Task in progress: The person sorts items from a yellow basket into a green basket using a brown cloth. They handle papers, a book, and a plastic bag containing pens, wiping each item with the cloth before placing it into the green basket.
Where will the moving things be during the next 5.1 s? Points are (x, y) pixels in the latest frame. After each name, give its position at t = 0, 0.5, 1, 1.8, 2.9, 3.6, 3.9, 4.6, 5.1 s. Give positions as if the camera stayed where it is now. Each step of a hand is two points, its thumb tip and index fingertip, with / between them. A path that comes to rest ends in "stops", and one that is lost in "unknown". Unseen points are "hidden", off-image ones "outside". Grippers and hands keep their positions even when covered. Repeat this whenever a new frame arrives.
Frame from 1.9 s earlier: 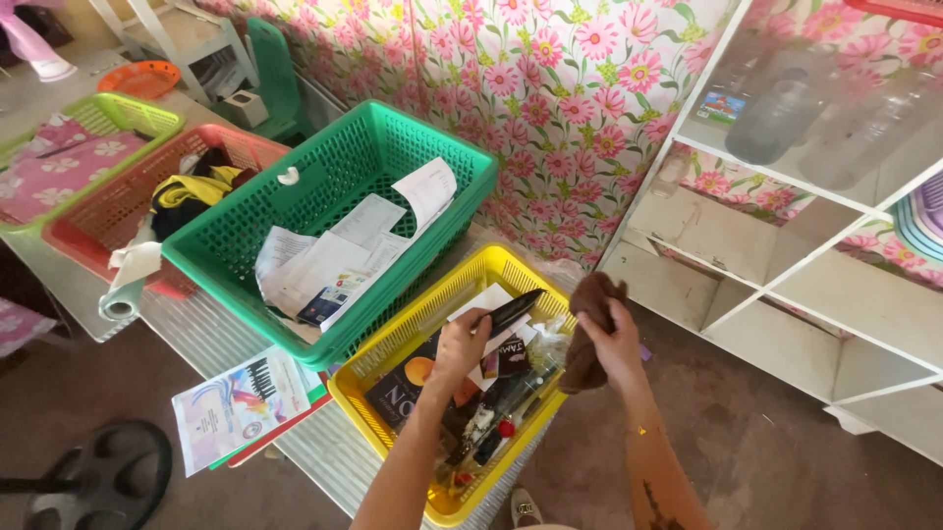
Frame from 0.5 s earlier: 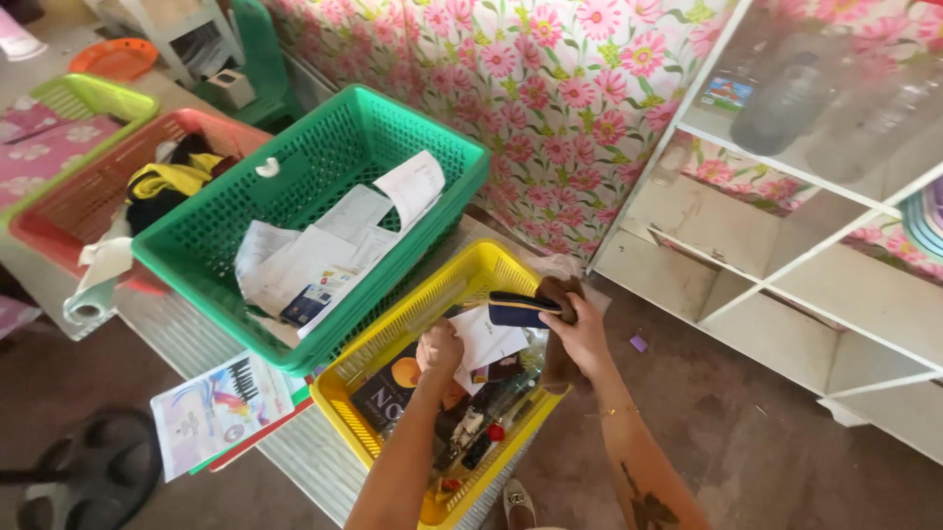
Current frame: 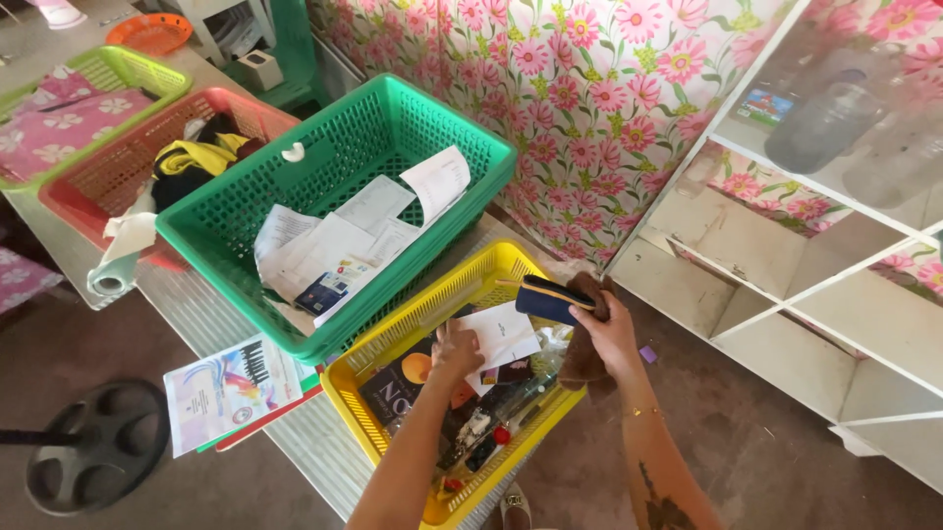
brown cloth: (584, 336) (583, 338) (585, 347) (591, 342) (590, 351) (597, 350) (601, 351) (593, 348) (510, 364)
navy zip wallet: (553, 300) (549, 306) (553, 308) (564, 303) (569, 299) (577, 293) (582, 296) (570, 300) (492, 331)
bunch of white papers and cards: (500, 339) (512, 350) (502, 340) (498, 311) (520, 341) (477, 273) (504, 333) (514, 339) (456, 285)
left hand: (482, 358)/(474, 349) (487, 349)/(480, 338) (508, 361)/(499, 352) (475, 324)/(471, 322) (509, 345)/(491, 338) (464, 284)/(452, 270) (493, 326)/(476, 317) (500, 342)/(494, 329) (460, 299)/(459, 297)
right hand: (565, 310)/(582, 298) (569, 317)/(587, 303) (569, 321)/(586, 306) (574, 320)/(595, 309) (582, 314)/(599, 307) (592, 312)/(611, 299) (595, 314)/(613, 304) (583, 311)/(603, 303) (506, 317)/(513, 293)

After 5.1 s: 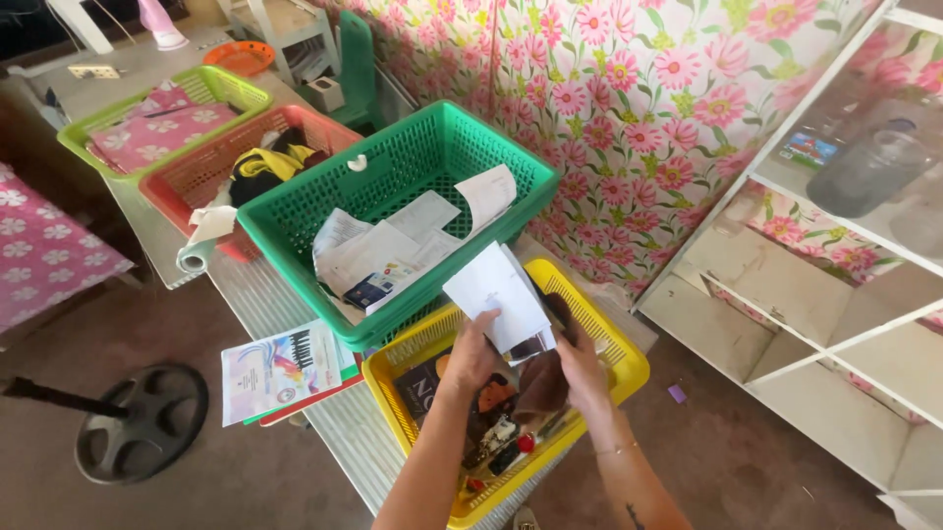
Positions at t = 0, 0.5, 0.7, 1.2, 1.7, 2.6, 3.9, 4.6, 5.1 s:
brown cloth: (544, 375) (563, 335) (592, 339) (591, 359) (602, 367) (685, 266) (598, 300) (648, 337) (517, 362)
navy zip wallet: (528, 344) (426, 268) (379, 256) (387, 278) stops
bunch of white papers and cards: (498, 297) (383, 237) (341, 244) (372, 255) stops
dark Moon picture book: (442, 392) (442, 392) (442, 392) (484, 390) (494, 389) (637, 341) (545, 322) (554, 400) (540, 374)
left hand: (502, 308)/(499, 309) (388, 249)/(389, 252) (317, 226)/(367, 255) (471, 357)/(454, 352) (474, 354)/(465, 344) (661, 335)/(653, 313) (512, 306)/(516, 284) (494, 356)/(511, 361) (513, 366)/(520, 355)
right hand: (543, 329)/(551, 309) (554, 317)/(570, 301) (591, 316)/(602, 306) (598, 334)/(613, 328) (602, 345)/(606, 338) (662, 285)/(654, 274) (600, 271)/(571, 282) (718, 317)/(685, 302) (501, 387)/(508, 358)

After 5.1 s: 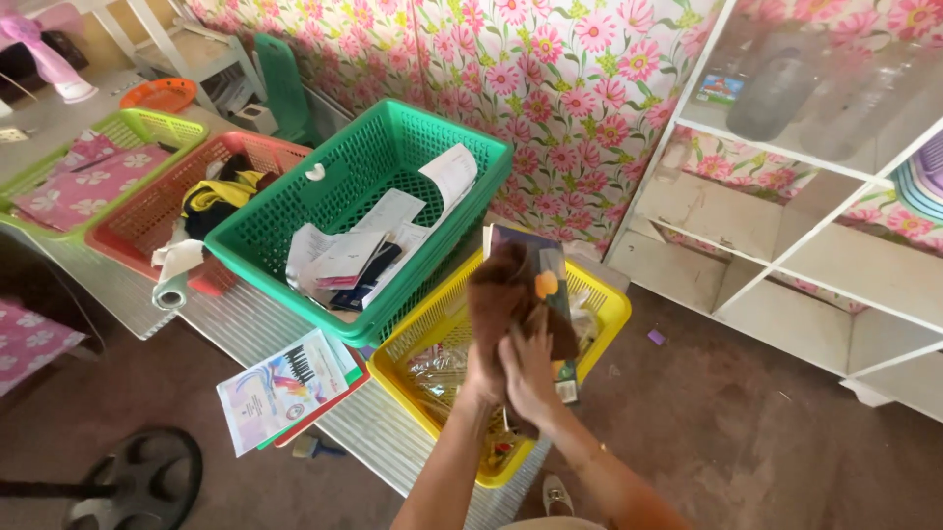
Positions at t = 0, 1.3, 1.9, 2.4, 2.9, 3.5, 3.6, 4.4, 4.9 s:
brown cloth: (508, 317) (709, 206) (599, 269) (541, 275) (575, 339) (544, 254) (535, 256) (668, 296) (643, 309)
dark Moon picture book: (533, 309) (627, 275) (547, 312) (555, 305) (520, 306) (433, 280) stops
left hand: (507, 313)/(511, 303) (589, 274)/(559, 272) (512, 307)/(539, 265) (496, 309)/(501, 264) (489, 262)/(511, 244) (491, 296)/(518, 287) (494, 294)/(515, 286) (553, 366)/(545, 363) (558, 373)/(552, 369)
right hand: (498, 341)/(499, 316) (739, 176)/(728, 183) (645, 285)/(620, 301) (514, 295)/(506, 265) (585, 377)/(583, 356) (557, 268)/(547, 261) (559, 273)/(549, 260) (660, 301)/(679, 292) (633, 316)/(651, 306)

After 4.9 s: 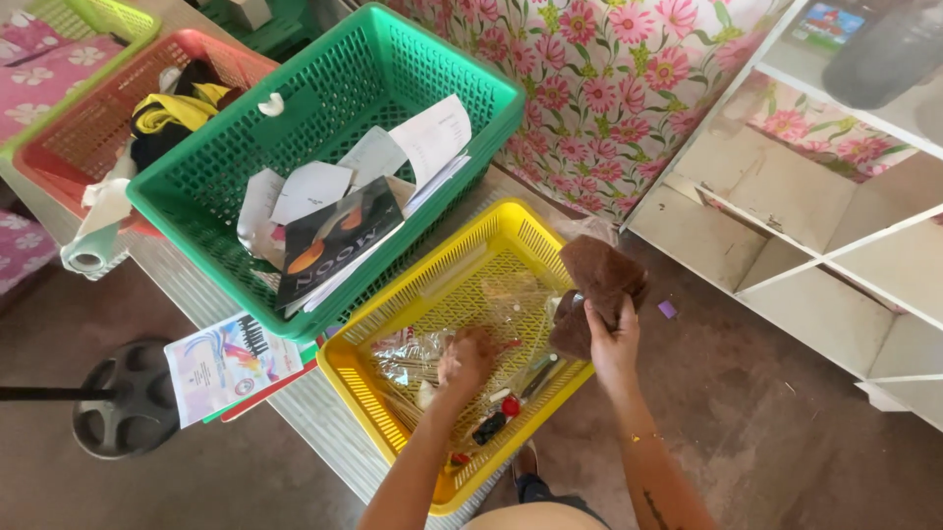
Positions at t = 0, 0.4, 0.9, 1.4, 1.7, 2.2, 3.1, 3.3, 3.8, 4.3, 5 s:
brown cloth: (595, 291) (596, 288) (594, 279) (608, 285) (587, 305) (622, 307) (617, 274) (641, 280) (654, 286) (505, 286) (473, 308)
clear plastic pen pouch with white sticks: (513, 302) (513, 302) (513, 302) (489, 303) (498, 337) (472, 300) (484, 286) (541, 316) (514, 304) (462, 303) (496, 313)
red pen: (504, 346) (504, 346) (504, 346) (504, 346) (492, 348) (472, 352) hidden hidden hidden hidden (490, 325)
left hand: (495, 351)/(491, 344) (447, 312)/(441, 286) (460, 293)/(451, 291) (480, 327)/(466, 311) (493, 356)/(484, 337) (494, 330)/(479, 317) (515, 318)/(490, 303) (552, 356)/(528, 326) (522, 335)/(502, 318) (480, 319)/(461, 321) (532, 341)/(494, 332)
right hand: (581, 300)/(607, 287) (584, 304)/(604, 292) (592, 301)/(605, 295) (609, 292)/(631, 281) (585, 309)/(609, 294) (611, 297)/(637, 289) (622, 242)/(637, 248) (653, 253)/(669, 257) (650, 271)/(668, 264) (483, 273)/(519, 248) (514, 316)/(521, 300)

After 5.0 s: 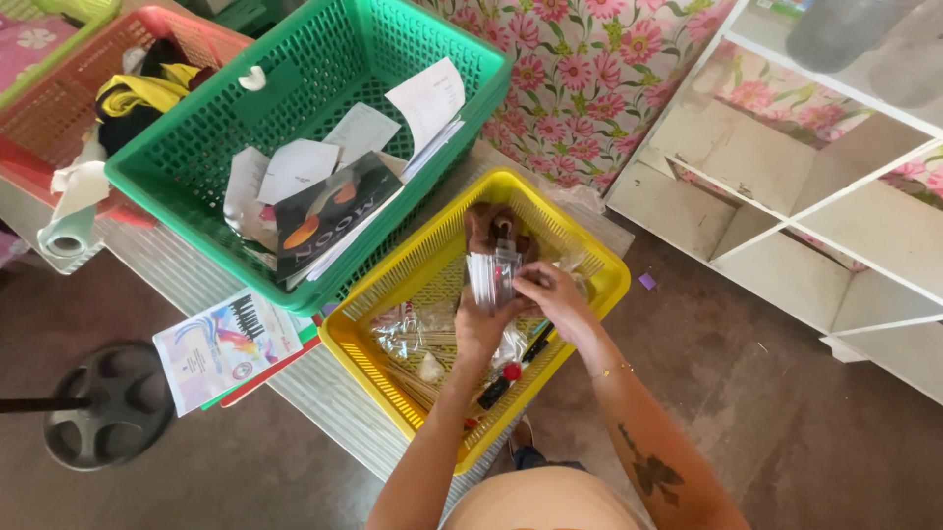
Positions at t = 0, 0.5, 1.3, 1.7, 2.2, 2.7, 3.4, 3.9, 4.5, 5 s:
clear plastic pen pouch with white sticks: (494, 278) (502, 299) (485, 306) (476, 315) (494, 310) (507, 312) (499, 306) (504, 315) stops
red pen: (497, 280) (492, 291) (484, 309) (468, 307) (487, 292) (487, 284) (486, 276) (496, 274) (499, 282) (502, 289)
black pen: (538, 342) (538, 342) (539, 311) (561, 241) (509, 252) (552, 196) (561, 340) (560, 286) (564, 272) (548, 273)
left hand: (530, 304)/(491, 298) (524, 330)/(501, 309) (507, 333)/(477, 323) (483, 309)/(493, 298) (499, 294)/(515, 294) (506, 310)/(538, 294) (491, 278)/(516, 287) (500, 291)/(514, 291) (510, 308)/(535, 306) (507, 308)/(535, 305)
right hand: (513, 280)/(518, 266) (547, 311)/(546, 308) (562, 304)/(561, 302) (579, 258)/(570, 244) (517, 281)/(514, 270) (548, 226)/(548, 209) (555, 266)/(543, 276) (574, 226)/(561, 238) (586, 212)/(570, 226) (565, 211)/(552, 223)

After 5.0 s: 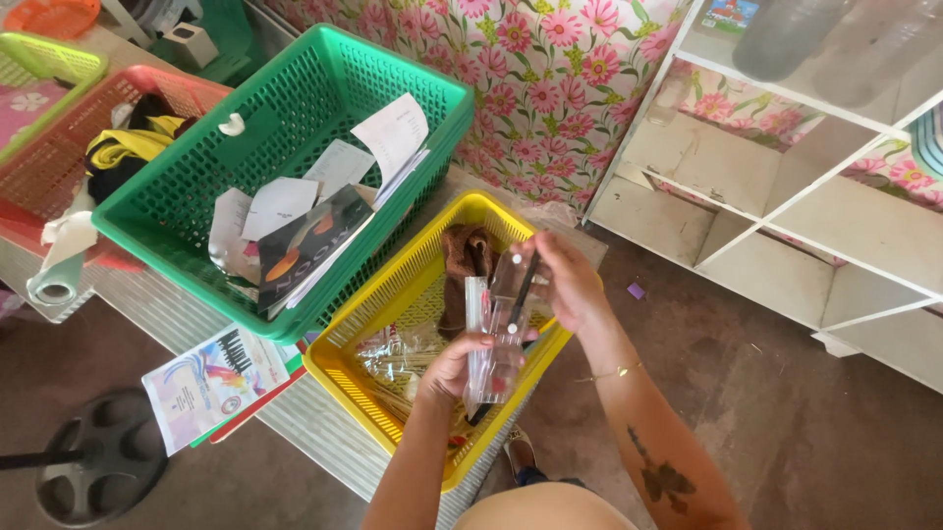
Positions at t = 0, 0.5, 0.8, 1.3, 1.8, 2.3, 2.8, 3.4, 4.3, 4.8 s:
clear plastic pen pouch with white sticks: (497, 333) (486, 329) (467, 327) (462, 340) (465, 335) (477, 331) (488, 339) (493, 340) (481, 339) (472, 342)
red pen: (486, 309) (474, 302) (453, 306) (451, 318) (453, 312) hidden hidden hidden (468, 317) (461, 319)
black pen: (523, 290) (492, 331) (476, 335) (470, 349) (474, 344) (479, 340) (486, 350) (492, 354) (483, 353) (477, 355)
yellow and black pen: (528, 335) (528, 335) (528, 335) (550, 317) (505, 274) (526, 290) (534, 277) (517, 281) (484, 323) (476, 323)
left hand: (491, 328)/(520, 322) (485, 319)/(503, 315) (464, 318)/(481, 306) (460, 333)/(479, 319) (461, 326)/(478, 311) (472, 319)/(488, 312) (481, 323)/(502, 325) (484, 325)/(514, 326) (477, 330)/(497, 326) (469, 336)/(491, 325)
right hand: (540, 230)/(530, 242) (491, 278)/(491, 262) (526, 298)/(526, 289) (521, 326)/(526, 336) (512, 287)/(512, 270) (521, 300)/(510, 278) (522, 266)/(523, 288) (526, 257)/(526, 227) (541, 328)/(544, 334) (550, 341)/(547, 348)

